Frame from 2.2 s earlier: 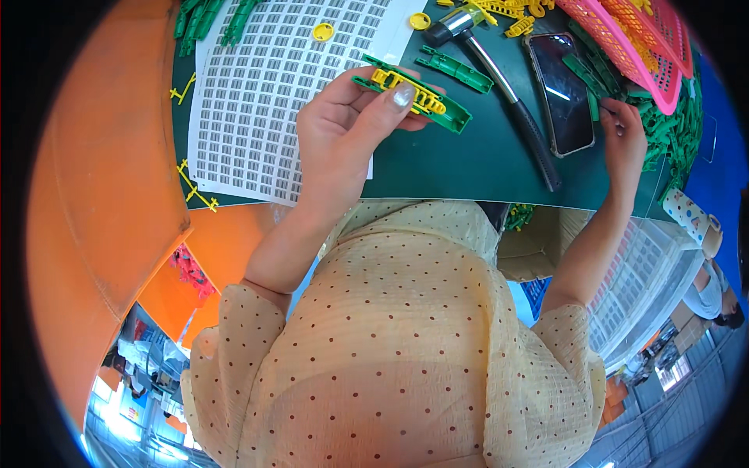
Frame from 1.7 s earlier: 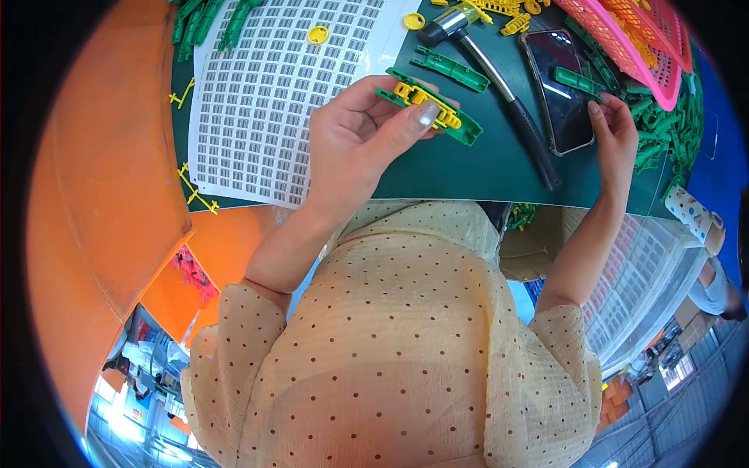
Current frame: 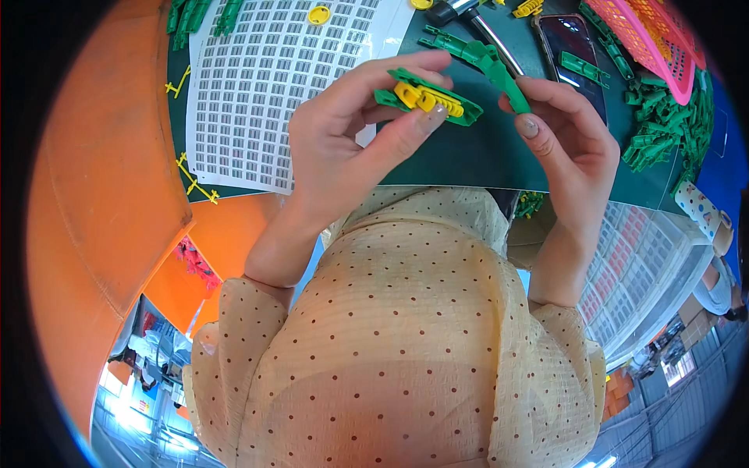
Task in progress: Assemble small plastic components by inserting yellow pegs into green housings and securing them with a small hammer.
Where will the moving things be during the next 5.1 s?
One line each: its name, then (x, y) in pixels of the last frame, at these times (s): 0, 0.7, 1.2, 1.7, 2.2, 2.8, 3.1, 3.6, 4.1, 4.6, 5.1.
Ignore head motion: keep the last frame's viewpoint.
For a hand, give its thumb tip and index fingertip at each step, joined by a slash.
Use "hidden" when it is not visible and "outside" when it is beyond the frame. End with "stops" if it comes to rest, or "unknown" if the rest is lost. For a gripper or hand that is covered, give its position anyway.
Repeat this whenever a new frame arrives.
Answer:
green housing half: (435, 99) (427, 91) (429, 91) (436, 81) (429, 74) (432, 107) (444, 132) (439, 142) (456, 152) (465, 134) (459, 134)
yellow ribbed peg: (428, 99) (427, 87) (430, 84) (448, 73) (430, 60) (445, 107) (454, 131) (450, 138) (430, 155) (456, 126) (452, 125)
green housing half: (503, 80) (480, 83) (486, 76) (474, 72) (451, 73) (457, 107) (469, 129) (468, 139) (472, 142) (471, 121) (465, 121)
left hand: (430, 118)/(433, 82) (423, 109)/(406, 63) (434, 112)/(416, 63) (452, 105)/(426, 58) (444, 95)/(417, 56) (461, 132)/(452, 88) (457, 152)/(445, 108) (436, 154)/(442, 112) (445, 168)/(456, 131) (438, 147)/(452, 111) (436, 146)/(435, 106)
right hand: (512, 124)/(515, 88) (487, 133)/(490, 82) (480, 131)/(490, 81) (480, 129)/(483, 82) (456, 132)/(470, 88) (472, 127)/(490, 88) (459, 150)/(462, 100) (468, 157)/(464, 112) (470, 160)/(478, 133) (471, 150)/(484, 110) (449, 151)/(464, 111)

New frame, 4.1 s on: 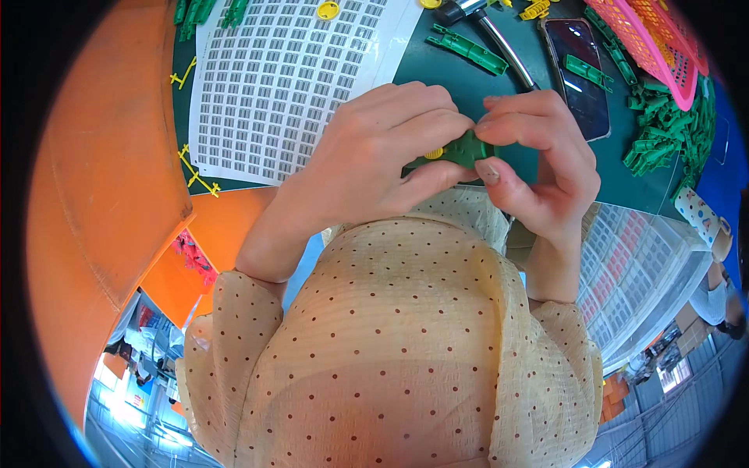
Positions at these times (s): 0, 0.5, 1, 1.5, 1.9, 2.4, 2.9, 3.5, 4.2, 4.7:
green housing half: (461, 150) (470, 132) (464, 131) (439, 116) (454, 108) (510, 98) (478, 105) (467, 108) (437, 102) hidden
yellow ribbed peg: (435, 152) (462, 124) (457, 122) (456, 101) (467, 105) (512, 89) (500, 112) (487, 109) hidden hidden
green housing half: (477, 140) (477, 119) (471, 119) (472, 100) (485, 105) (527, 88) (481, 94) (470, 97) hidden hidden
round yellow cap: (328, 11) (328, 11) (328, 11) (328, 11) (328, 11) (324, 6) (413, 71) (408, 90) (440, 98) (442, 98)
left hand: (449, 165)/(461, 128) (443, 144)/(458, 109) (441, 143)/(441, 103) (448, 151)/(438, 106) (446, 145)/(445, 104) (356, 41)/(343, 12) (393, 77)/(406, 47) (420, 119)/(424, 69) (431, 116)/(437, 78) (418, 103)/(435, 74)
right hand: (475, 158)/(484, 131) (476, 148)/(490, 108) (454, 148)/(470, 109) (440, 137)/(459, 91) (434, 133)/(458, 95) (486, 105)/(507, 76) (474, 129)/(499, 90) (465, 127)/(473, 91) (456, 120)/(471, 75) (436, 117)/(449, 86)

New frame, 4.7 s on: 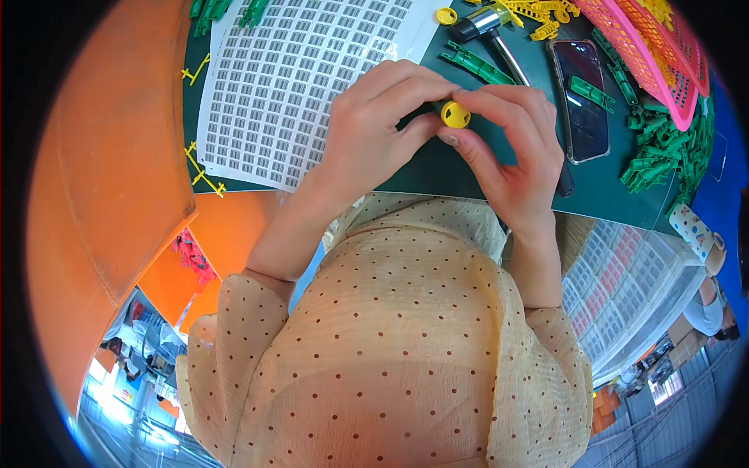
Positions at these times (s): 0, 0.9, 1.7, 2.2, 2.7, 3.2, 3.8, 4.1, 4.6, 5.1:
green housing half: hidden hidden (446, 119) (445, 119) (443, 114) (448, 120) (450, 123) (494, 160) (583, 239) hidden
green housing half: hidden hidden hidden hidden hidden hidden hidden (496, 151) (584, 236) hidden
round yellow cap: (455, 115) (453, 118) (454, 118) (452, 118) (452, 114) (458, 121) (464, 125) (518, 160) (591, 246) hidden
small hammer: (520, 77) (520, 77) (525, 88) (540, 170) (615, 180) (555, 143) (543, 97) (537, 97) stops
green housing half: (253, 12) (253, 12) (253, 12) (253, 12) (253, 12) (253, 12) (253, 12) (253, 12) (253, 12) (268, 15)
left hand: (428, 117)/(447, 90) (426, 123)/(450, 96) (435, 124)/(462, 98) (441, 128)/(460, 101) (432, 120)/(461, 97) (444, 130)/(462, 104) (453, 137)/(465, 111) (490, 175)/(490, 142) (417, 105)/(417, 83) (271, 41)/(257, 21)
right hand: (446, 132)/(461, 103) (443, 137)/(460, 110) (518, 111)/(534, 86) (560, 191)/(539, 193) (585, 191)/(563, 184) (555, 168)/(540, 160) (552, 119)/(555, 115) (513, 156)/(519, 132) (614, 240)/(623, 243) (584, 132)/(590, 116)

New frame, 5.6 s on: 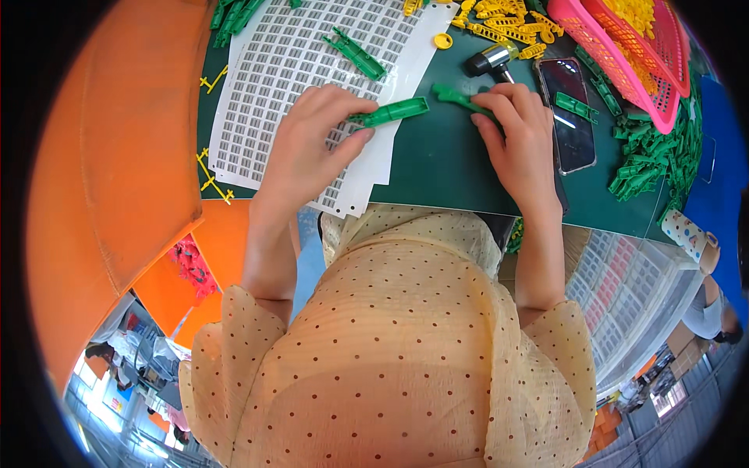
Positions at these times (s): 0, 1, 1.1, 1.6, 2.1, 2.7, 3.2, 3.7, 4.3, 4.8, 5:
green housing half: (463, 101) (475, 116) stops
green housing half: (391, 112) (421, 135) (421, 135) (421, 135) (421, 135) (421, 135) (421, 135) (423, 138) (417, 141) (398, 146) (407, 141)
green housing half: (357, 55) (404, 109) (405, 109) (411, 109) (411, 109) (411, 109) (404, 111) (400, 105) stops
yellow ribbed peg: hidden (469, 23) (471, 23) (458, 103) (442, 118) (452, 123) (504, 110) (458, 157) (450, 159) (416, 146) (417, 138)
left hand: (362, 130)/(368, 107) (393, 114)/(386, 96) (390, 113)/(384, 95) (409, 134)/(406, 106) (422, 142)/(419, 131) (422, 133)/(427, 145) (378, 118)/(370, 106) (400, 158)/(396, 139) (395, 159)/(396, 136) (401, 156)/(399, 134) (397, 151)/(395, 127)
right hand: (482, 119)/(482, 99) (485, 27)/(494, 26) (484, 27)/(493, 25) (456, 97)/(464, 56) (454, 131)/(460, 82) (450, 136)/(455, 86) (498, 116)/(501, 95) (454, 169)/(461, 152) (448, 175)/(458, 154) (426, 163)/(427, 145) (430, 150)/(426, 136)

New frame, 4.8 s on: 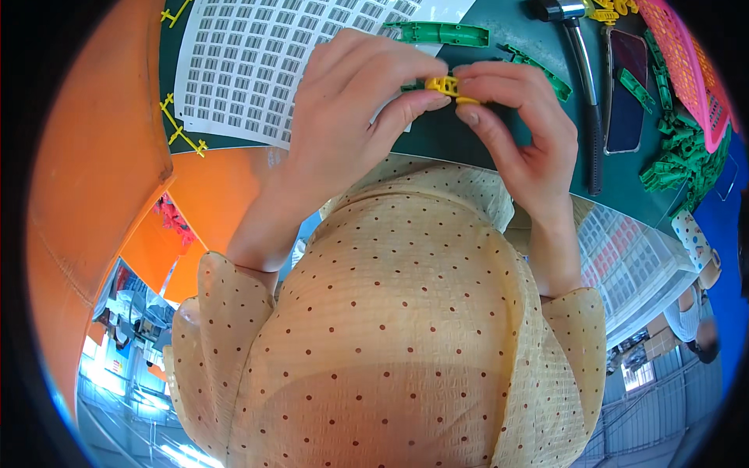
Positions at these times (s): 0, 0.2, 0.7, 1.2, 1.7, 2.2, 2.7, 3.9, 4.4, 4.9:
green housing half: (428, 85) (439, 80) (439, 84) (436, 83) (435, 84) (439, 83) (446, 76) (524, 90) (517, 33) (498, 41)
yellow ribbed peg: (452, 89) (450, 78) (439, 80) (434, 79) (434, 79) (446, 82) (443, 75) (515, 79) (514, 42) (505, 51)
green housing half: hidden hidden hidden hidden hidden hidden hidden (570, 80) (534, 76) (522, 39)
left hand: (428, 97)/(432, 70) (422, 90)/(425, 61) (422, 93)/(425, 74) (416, 90)/(421, 65) (414, 89)/(422, 69) (410, 95)/(418, 83) (423, 94)/(427, 55) (501, 74)/(501, 37) (509, 64)/(501, 10) (507, 63)/(484, 12)
right hand: (461, 111)/(468, 91) (464, 94)/(465, 78) (461, 99)/(458, 86) (457, 99)/(454, 87) (453, 99)/(453, 88) (452, 94)/(453, 79) (455, 94)/(463, 78) (592, 119)/(605, 86) (544, 106)/(561, 75) (531, 100)/(555, 60)

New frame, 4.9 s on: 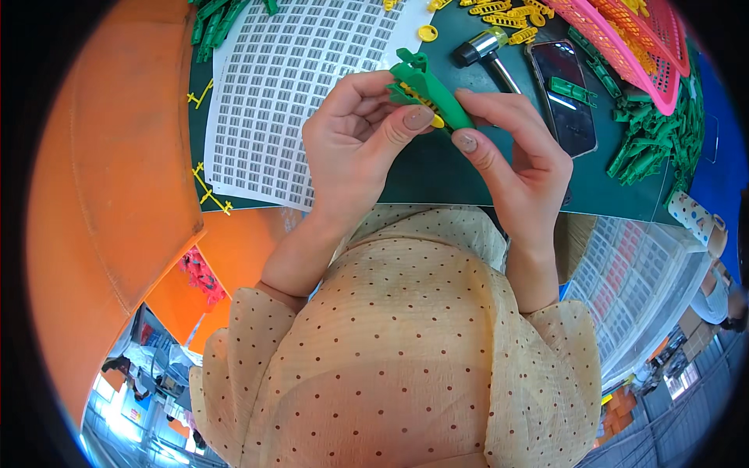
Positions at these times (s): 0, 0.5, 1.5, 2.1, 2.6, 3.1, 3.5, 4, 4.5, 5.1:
green housing half: (414, 101) (411, 94) (427, 127) (433, 152) (445, 150) (433, 152) (437, 155) (421, 138) (413, 126) (426, 127)
yellow ribbed peg: (424, 105) (427, 111) (440, 124) (443, 147) (420, 149) (446, 143) (452, 135) hidden hidden hidden
green housing half: (434, 91) (434, 94) (451, 119) (457, 144) (463, 142) (432, 139) (437, 142) (425, 129) (418, 119) (429, 120)
round yellow cap: (427, 33) (427, 33) (427, 33) (427, 33) (427, 33) (427, 33) (427, 33) (427, 33) (427, 33) (443, 114)
left hand: (423, 114)/(405, 80) (416, 104)/(401, 74) (446, 149)/(438, 100) (435, 168)/(441, 126) (428, 164)/(437, 125) (427, 160)/(424, 123) (443, 179)/(437, 126) (449, 161)/(433, 118) (433, 140)/(418, 109) (433, 135)/(425, 112)
right hand: (455, 136)/(461, 98) (454, 139)/(459, 103) (457, 160)/(465, 102) (452, 167)/(450, 126) (450, 168)/(462, 134) (449, 159)/(455, 129) (472, 138)/(446, 135) (424, 164)/(418, 133) (437, 43)/(436, 20) (449, 132)/(439, 101)

